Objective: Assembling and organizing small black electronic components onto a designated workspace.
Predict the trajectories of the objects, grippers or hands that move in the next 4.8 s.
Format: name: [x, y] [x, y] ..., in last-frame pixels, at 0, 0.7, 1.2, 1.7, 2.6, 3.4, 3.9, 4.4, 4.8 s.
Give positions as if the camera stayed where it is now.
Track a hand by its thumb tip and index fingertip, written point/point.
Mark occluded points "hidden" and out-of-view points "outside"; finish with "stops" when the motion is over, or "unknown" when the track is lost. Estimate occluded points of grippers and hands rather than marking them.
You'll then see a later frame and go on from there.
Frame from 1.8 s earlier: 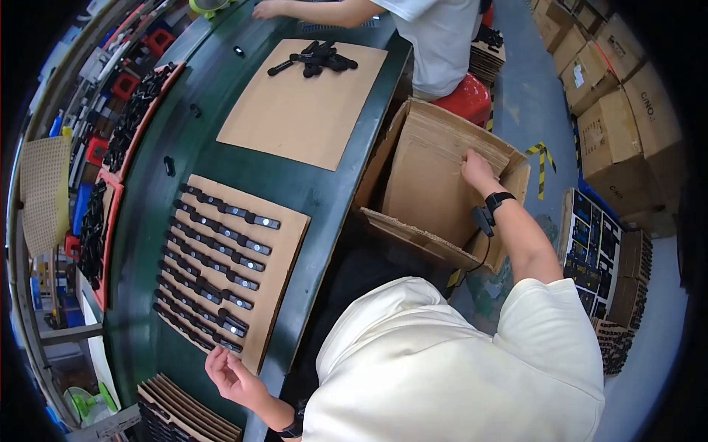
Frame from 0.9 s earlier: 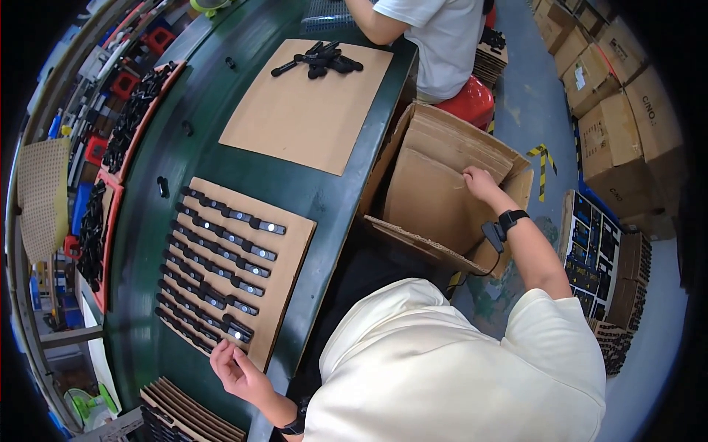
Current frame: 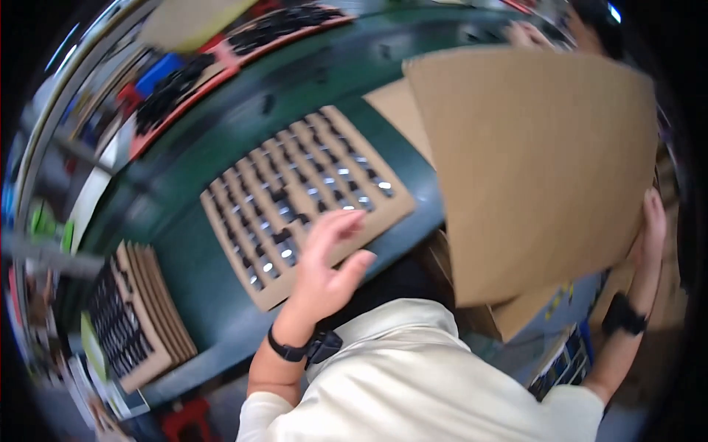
plain cardboard sheet: [537, 166] [293, 199] [297, 207] stops
small black microphone: [268, 104] [268, 104] [268, 104] [268, 104] [225, 154] [209, 140] [318, 167] [422, 110] [430, 115]
small black microphone: [322, 75] [322, 75] [322, 75] [322, 75] [322, 75] [351, 84] [371, 87] [398, 93] [398, 93]
small black microphone: [385, 52] [385, 52] [385, 52] [385, 52] [298, 119] [361, 88] [379, 94] [402, 103] [402, 103]
left hand: [367, 250]/[361, 223] [233, 237]/[217, 229] [237, 248]/[219, 240] [182, 157]/[180, 154] [220, 154]/[215, 156] [203, 146]/[200, 146] [301, 171]/[296, 159] [272, 205]/[265, 190] [212, 243]/[205, 237]
right hand: [646, 196]/[641, 184] [385, 141]/[385, 134] [376, 157]/[376, 147] [381, 81]/[374, 71] [297, 99]/[290, 100] [361, 82]/[353, 79] [394, 126]/[375, 105] [431, 113]/[426, 105] [426, 116]/[423, 100]

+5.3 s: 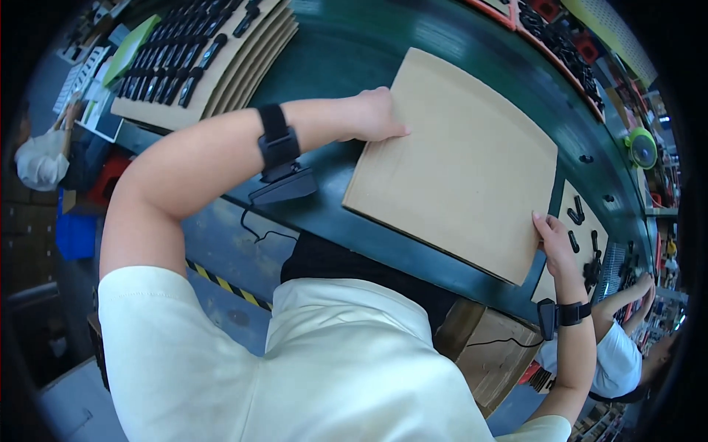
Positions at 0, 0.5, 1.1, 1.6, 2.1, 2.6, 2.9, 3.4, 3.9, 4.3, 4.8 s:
plain cardboard sheet: [459, 166] [466, 164] [464, 165] [453, 177] [448, 189] [447, 178] [447, 156] [337, 66] [203, 71] [183, 72] [194, 73]
left hand: [409, 128]/[388, 110] [415, 135]/[401, 126] [412, 143]/[393, 130] [391, 163]/[373, 144] [381, 172]/[370, 159] [377, 150]/[363, 131] [368, 127]/[350, 112] [234, 57]/[235, 55] [137, 75]/[144, 70] [120, 79]/[129, 71] [134, 72]/[141, 65]
right hand: [535, 212]/[528, 219] [536, 213]/[529, 213] [531, 220]/[525, 217] [521, 233]/[518, 219] [510, 239]/[507, 229] [508, 229]/[510, 219] [517, 215]/[516, 208] [464, 107]/[460, 107] [256, 64]/[279, 68] [206, 76]/[244, 75] [219, 78]/[255, 81]

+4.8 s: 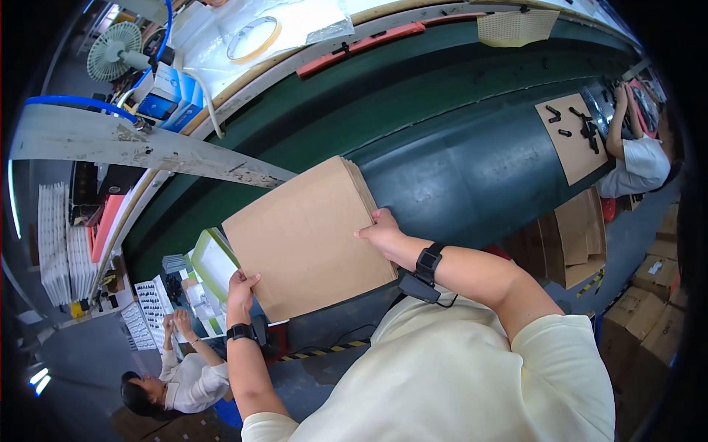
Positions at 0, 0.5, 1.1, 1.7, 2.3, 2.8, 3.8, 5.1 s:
plain cardboard sheet: [308, 240] [312, 237] [315, 239] [314, 237] [355, 218] [476, 173] stops
left hand: [258, 275]/[254, 267] [263, 269]/[259, 261] [274, 262]/[270, 254] [266, 267]/[258, 268] [303, 296]/[280, 272] [443, 208]/[419, 192] [484, 281]/[482, 274] [475, 270]/[472, 258]
right hand: [354, 233]/[366, 216] [360, 231]/[377, 206] [358, 227]/[372, 201] [366, 225]/[374, 199] [439, 186]/[443, 164] [526, 165]/[527, 150] [547, 181]/[541, 162] [541, 174]/[538, 155]

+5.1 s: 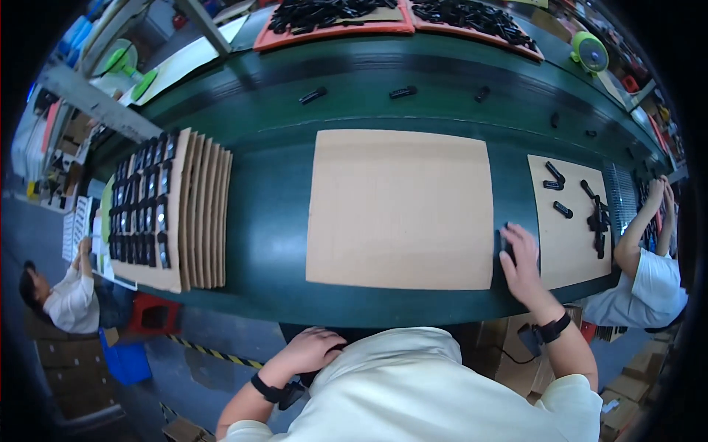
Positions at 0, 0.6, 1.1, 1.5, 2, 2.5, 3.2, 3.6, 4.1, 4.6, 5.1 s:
small black microphone: [313, 95] [313, 95] [291, 104] [285, 104] [336, 163] [366, 213] [368, 220] [381, 222] [383, 231] [362, 199] [363, 211]
small black microphone: [403, 92] [403, 92] [403, 92] [361, 99] [394, 166] [415, 198] [410, 205] [414, 198] [391, 222] [386, 203] [386, 217]
left hand: [340, 352]/[344, 335] [314, 114]/[312, 112] [287, 110]/[278, 103] [291, 108]/[282, 105] [341, 167]/[336, 156] [369, 222]/[365, 202] [371, 228]/[368, 207] [371, 230]/[378, 210] [380, 235]/[384, 214] [359, 216]/[361, 205] [357, 229]/[360, 193]
right hand: [503, 260]/[506, 229] [423, 246]/[405, 203] [411, 190]/[396, 146] [372, 105]/[371, 89] [401, 178]/[401, 163] [421, 218]/[429, 200] [413, 227]/[421, 209] [418, 222]/[426, 204] [395, 238]/[391, 220] [400, 225]/[400, 214] [395, 245]/[389, 211]

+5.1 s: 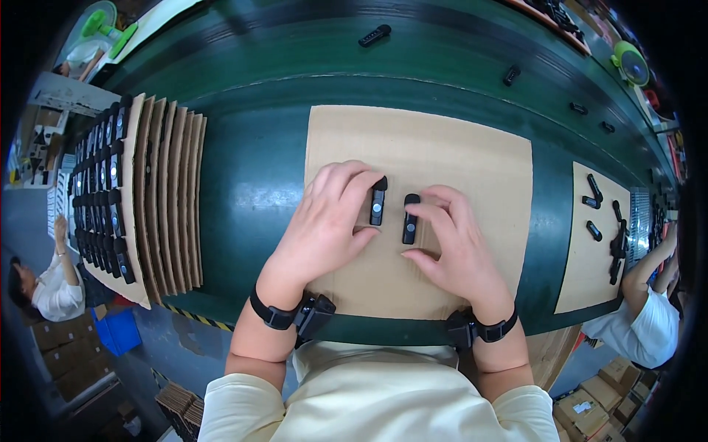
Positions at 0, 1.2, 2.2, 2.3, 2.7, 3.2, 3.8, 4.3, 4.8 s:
small black microphone: [377, 201] [322, 126] stops
small black microphone: [410, 219] [352, 131] [346, 124] stops
small black microphone: [374, 35] [374, 35] [374, 35] [374, 35] [374, 35] [278, 43] [301, 79] [368, 262] [382, 277]
small black microphone: [510, 75] [510, 75] [510, 75] [510, 75] [510, 75] [510, 75] [429, 105] [444, 308] [447, 325]
left hand: [367, 225]/[377, 181] [332, 147]/[330, 98] [333, 147]/[332, 99] unknown
right hand: [414, 250]/[415, 210] [368, 154]/[356, 109] [363, 144]/[349, 102] [363, 144]/[349, 102] [363, 139]/[351, 95] [424, 50]/[412, 32] [444, 121]/[442, 99] [438, 303]/[461, 276] [439, 313]/[461, 292]

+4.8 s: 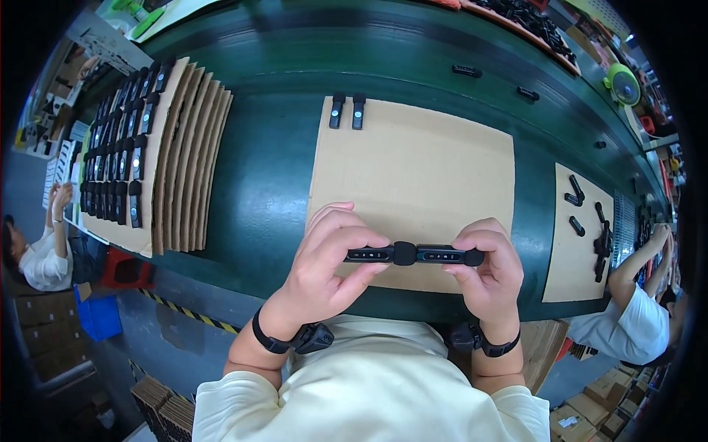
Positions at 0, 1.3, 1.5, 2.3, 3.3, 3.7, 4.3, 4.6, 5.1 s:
small black microphone: [379, 254] [367, 176] [367, 179] [366, 177] [402, 117] stops
small black microphone: [449, 256] [403, 170] [394, 131] [378, 115] stops
small black microphone: [466, 71] [466, 71] [466, 71] [466, 71] [466, 71] [466, 71] [337, 50] [323, 47] [377, 210]
small black microphone: [528, 93] [528, 93] [528, 93] [528, 93] [528, 93] [528, 93] [423, 54] [424, 53] [458, 213]
left hand: [381, 267]/[379, 244] [378, 196]/[379, 175] [381, 196]/[379, 178] [382, 199]/[382, 181] [383, 212]/[386, 188] [379, 197]/[376, 175] [331, 52]/[326, 43] [322, 54]/[316, 46] [368, 222]/[370, 197]
right hand: [437, 267]/[457, 245] [415, 180]/[410, 158] [407, 144]/[403, 126] [395, 143]/[395, 132] [413, 113]/[414, 107] [420, 108]/[421, 101] [432, 65]/[432, 55] [432, 73]/[432, 64] [454, 229]/[467, 205]

